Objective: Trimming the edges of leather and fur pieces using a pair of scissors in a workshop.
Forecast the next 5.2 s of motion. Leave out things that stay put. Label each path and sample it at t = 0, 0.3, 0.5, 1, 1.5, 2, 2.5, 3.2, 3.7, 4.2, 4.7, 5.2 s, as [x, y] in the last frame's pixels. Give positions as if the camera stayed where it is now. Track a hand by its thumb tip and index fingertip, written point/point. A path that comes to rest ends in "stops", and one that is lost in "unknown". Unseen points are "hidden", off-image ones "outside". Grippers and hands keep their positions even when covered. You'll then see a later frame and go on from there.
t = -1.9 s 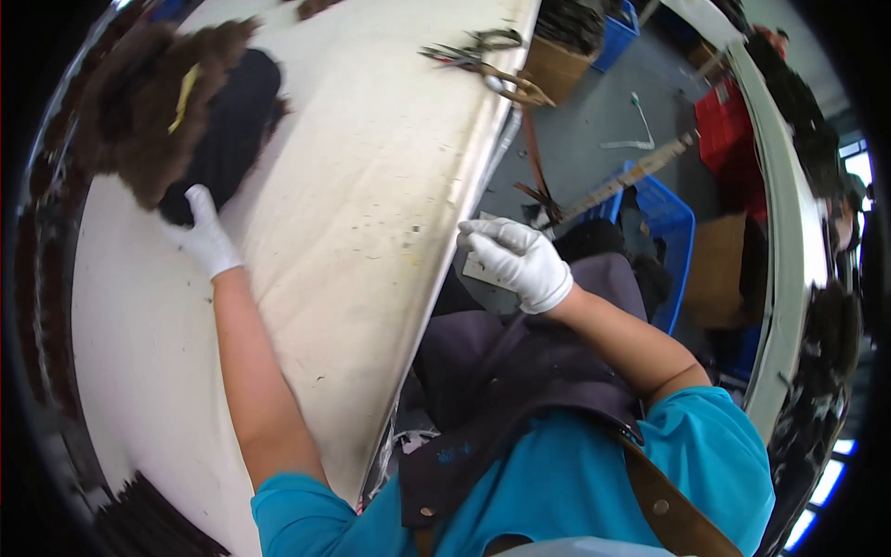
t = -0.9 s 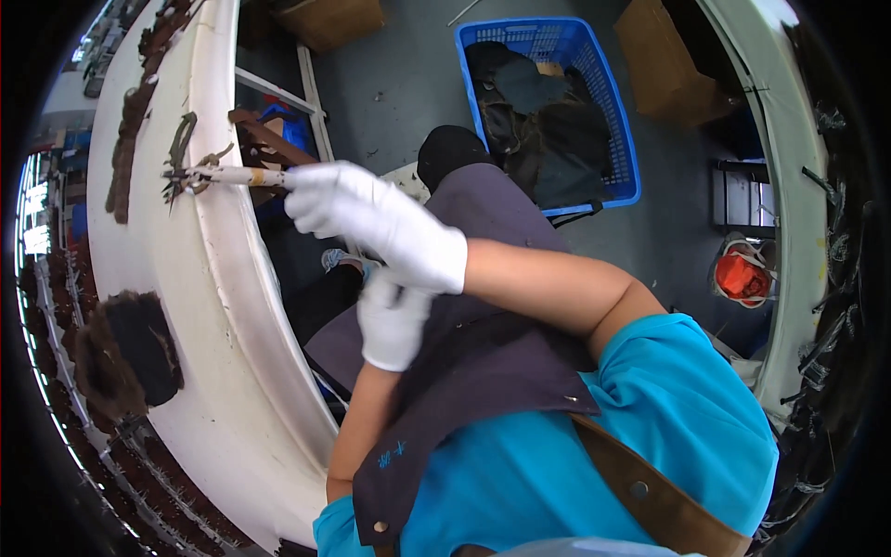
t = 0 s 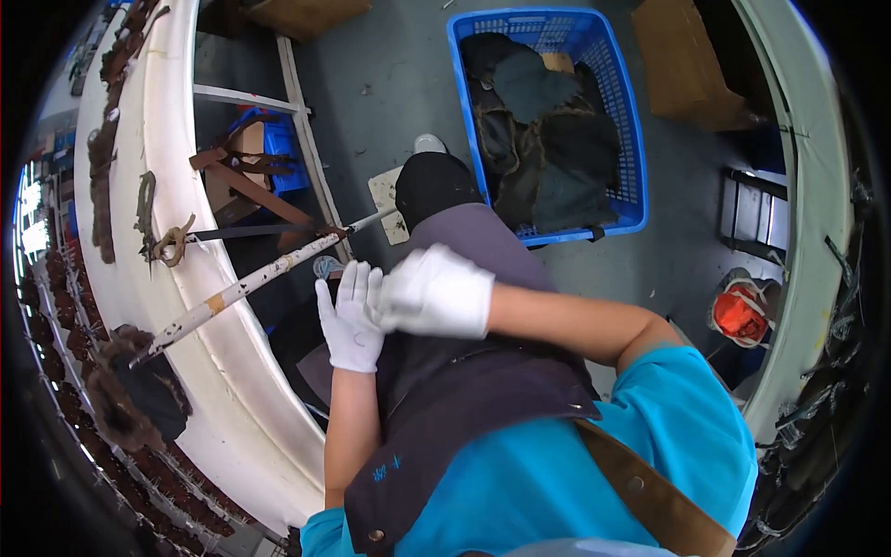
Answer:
bunch of dark fur-lined leather pieces: [574, 174] [574, 174] [574, 174] [576, 176] [574, 172] [565, 161] [609, 175] [621, 168] [645, 180] [630, 153] [664, 114] hidden
left hand: [322, 281]/[355, 262] [358, 302]/[380, 298] [377, 304]/[389, 301] [383, 301]/[394, 300] [383, 300]/[396, 302] [387, 299]/[400, 301] [385, 301]/[396, 300] [386, 302]/[398, 302] [386, 300]/[396, 295] [382, 294]/[388, 285] stops
right hand: [402, 310]/[407, 290] [547, 170]/[536, 108] [560, 155]/[527, 119] [578, 187]/[582, 187] [539, 169]/[526, 161] [542, 170]/[527, 157] [590, 181]/[585, 182] [591, 173]/[594, 170] [612, 181]/[614, 179] [679, 166]/[675, 158] [744, 106]/[716, 49] unknown

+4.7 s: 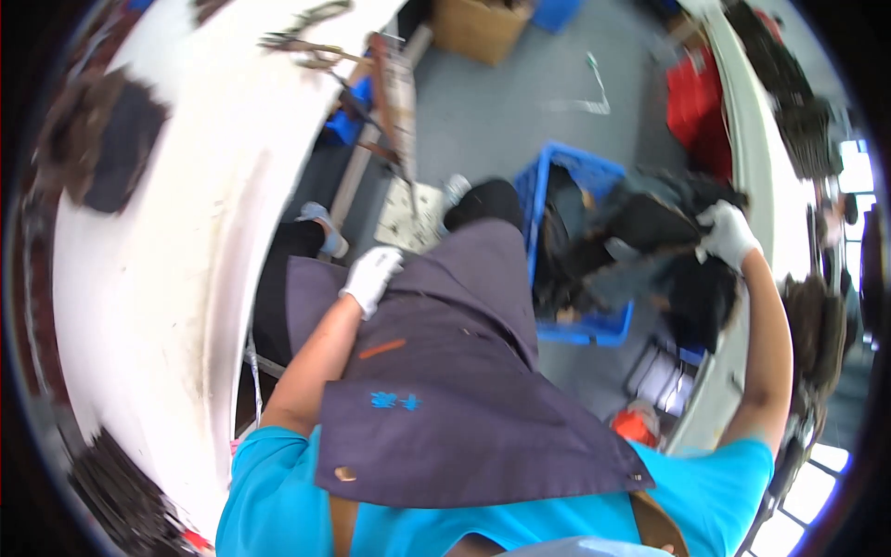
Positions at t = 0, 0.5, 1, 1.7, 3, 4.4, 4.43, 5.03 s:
bunch of dark fur-lined leather pieces: [661, 244] outside [169, 24] [189, 70] stops
blue-grey fur-edged leather piece: hidden hidden hidden [596, 262] [648, 174] [236, 286] [237, 288] [222, 296]
large scissors with cloth-wrapped handles: [313, 42] [313, 42] [313, 42] [313, 42] [313, 42] [313, 42] [313, 42] [347, 34]
left hand: [397, 255]/[401, 253] [396, 254]/[402, 254] [381, 249]/[391, 249] [376, 259]/[382, 257] [453, 250]/[461, 214] [206, 257]/[221, 251] [211, 255]/[224, 249] [217, 262]/[225, 249]

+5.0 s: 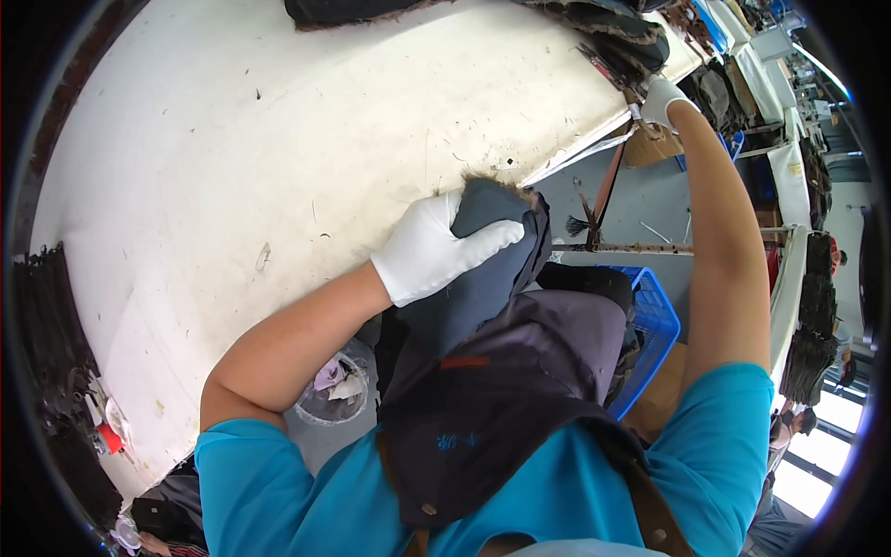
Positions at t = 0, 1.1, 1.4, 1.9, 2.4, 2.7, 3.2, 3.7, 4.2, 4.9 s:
blue-grey fur-edged leather piece: [473, 265] [481, 268] [475, 272] [477, 276] [475, 278] [475, 279] [492, 273] [489, 263] [486, 269] [480, 279]
large scissors with cloth-wrapped handles: [636, 100] [635, 99] [595, 97] [632, 98] [609, 86] [628, 71] [522, 143] [457, 111] [453, 115] [484, 134]
small red snips on a strap: [599, 65] hidden hidden [586, 93] [562, 91] [585, 75] hidden hidden hidden outside
left hand: [516, 233]/[516, 220] [515, 237]/[510, 224] [511, 236]/[510, 222] [518, 240]/[514, 222] [517, 242]/[513, 222] [519, 244]/[503, 225] [517, 246]/[502, 189] [473, 212]/[466, 172] unknown
right hand: [644, 110]/[651, 92] [618, 80]/[627, 89] [587, 98]/[602, 93] [604, 75]/[600, 86] [586, 79]/[586, 79] [601, 57]/[594, 63] [505, 173]/[528, 151] [463, 119]/[461, 119] [443, 128]/[464, 129] outside/[503, 19]

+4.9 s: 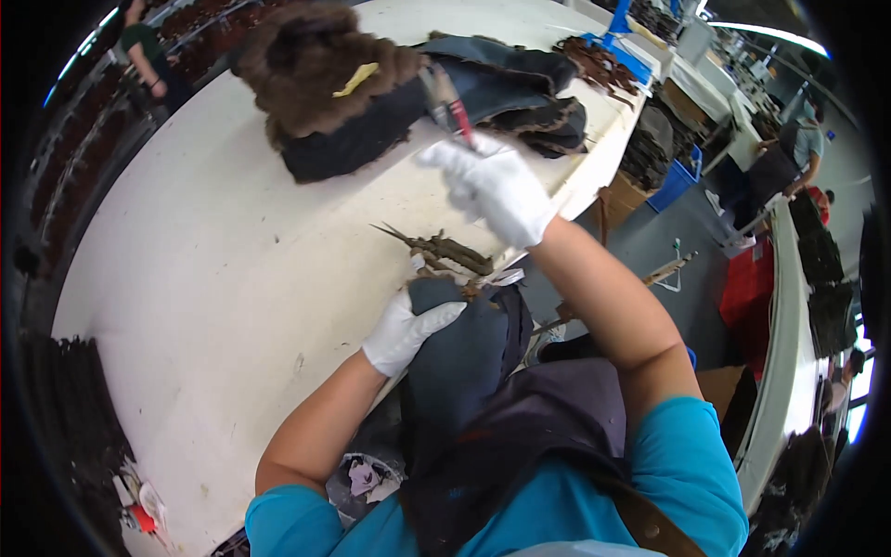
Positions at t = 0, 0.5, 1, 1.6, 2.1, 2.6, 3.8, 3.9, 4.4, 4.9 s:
blue-grey fur-edged leather piece: [462, 355] [447, 363] [461, 438] [392, 464] [408, 418] [308, 488] [470, 481] [452, 490] [389, 518] [394, 529]
large scissors with cloth-wrapped handles: [443, 253] [416, 255] [493, 322] [663, 296] [727, 305] [789, 250] [452, 407] [402, 373] [353, 495] [360, 517]
small red snips on a strap: [448, 104] [487, 195] stops
long white plastic strip: hidden hidden hidden [574, 288] [572, 295] [565, 311] hidden hidden hidden hidden
left hand: [460, 309]/[461, 299] [457, 309]/[461, 287] [546, 402]/[542, 356] [339, 460]/[326, 445] [308, 431]/[288, 417] [177, 466]/[172, 449] [509, 475]/[461, 464] [556, 510]/[510, 521] outside outside
right hand: [427, 155]/[431, 174] [438, 264]/[439, 257] [517, 327]/[506, 308] [650, 282]/[653, 251] [712, 294]/[722, 269] [785, 251]/[781, 246] [442, 411]/[407, 384] [412, 400]/[384, 365] [364, 487]/[332, 449] [384, 511]/[345, 465]

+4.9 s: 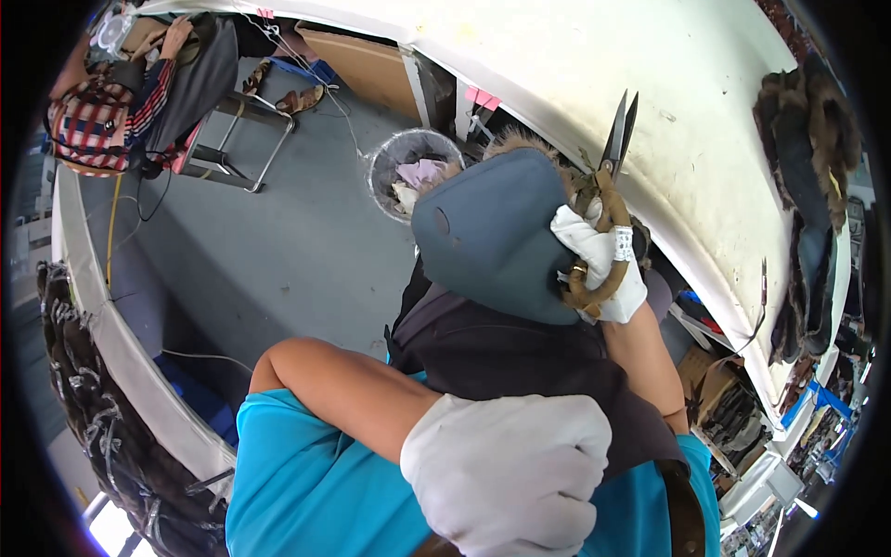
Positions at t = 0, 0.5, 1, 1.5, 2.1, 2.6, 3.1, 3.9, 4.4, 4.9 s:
blue-grey fur-edged leather piece: [498, 234] [552, 193] [486, 255] [471, 234] [511, 250] [510, 259] [513, 238] [489, 141] stops
large scissors with cloth-wrapped handles: [606, 198] [594, 212] [613, 220] [569, 248] [568, 257] [559, 268] [599, 240] [693, 61] stops
left hand: [576, 548]/[573, 520] [509, 300]/[526, 259] [478, 240]/[484, 238] [462, 240]/[477, 204] [496, 267]/[502, 237] [502, 275]/[506, 246] [494, 236]/[499, 218] [622, 127]/[605, 74] [633, 106]/[634, 71] [661, 219]/[669, 135]
right hand: [554, 220]/[586, 165] [558, 239]/[586, 182] [611, 248]/[607, 230] [580, 298]/[583, 243] [579, 299]/[566, 259] [581, 288]/[565, 272] [605, 279]/[599, 249] [591, 67]/[558, 73] [636, 76]/[616, 92] [714, 81]/[697, 74]

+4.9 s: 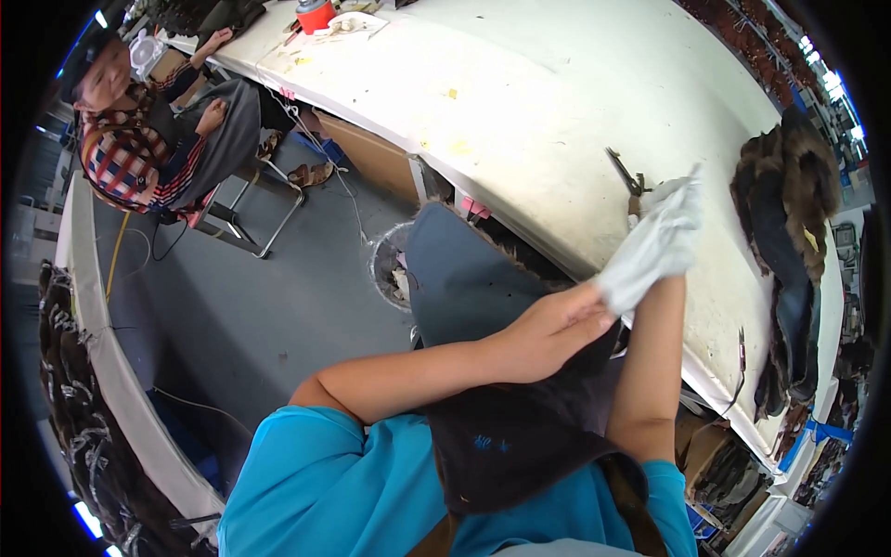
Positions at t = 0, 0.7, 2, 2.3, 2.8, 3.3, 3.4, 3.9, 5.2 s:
blue-grey fur-edged leather piece: [473, 285] [473, 285] [462, 317] [455, 337] [453, 348] [461, 351] [466, 351] [468, 352] [467, 343]
large scissors with cloth-wrapped handles: [635, 192] [635, 192] [650, 220] [672, 299] [580, 355] [576, 360] [575, 360] [568, 361] [568, 356]
left hand: [612, 328]/[626, 252] [558, 67]/[545, 73] [468, 278]/[472, 272] [477, 312]/[487, 306] [472, 330]/[482, 311] [481, 346]/[490, 327] [484, 348]/[493, 330] [484, 352]/[490, 334] [492, 341]/[494, 325]
right hand: [683, 176]/[668, 171] [622, 107]/[552, 87] [656, 240]/[658, 232] [681, 336]/[654, 294] [553, 394]/[569, 343] [546, 397]/[565, 342] [549, 401]/[564, 339] [540, 394]/[556, 351] [542, 388]/[549, 340]

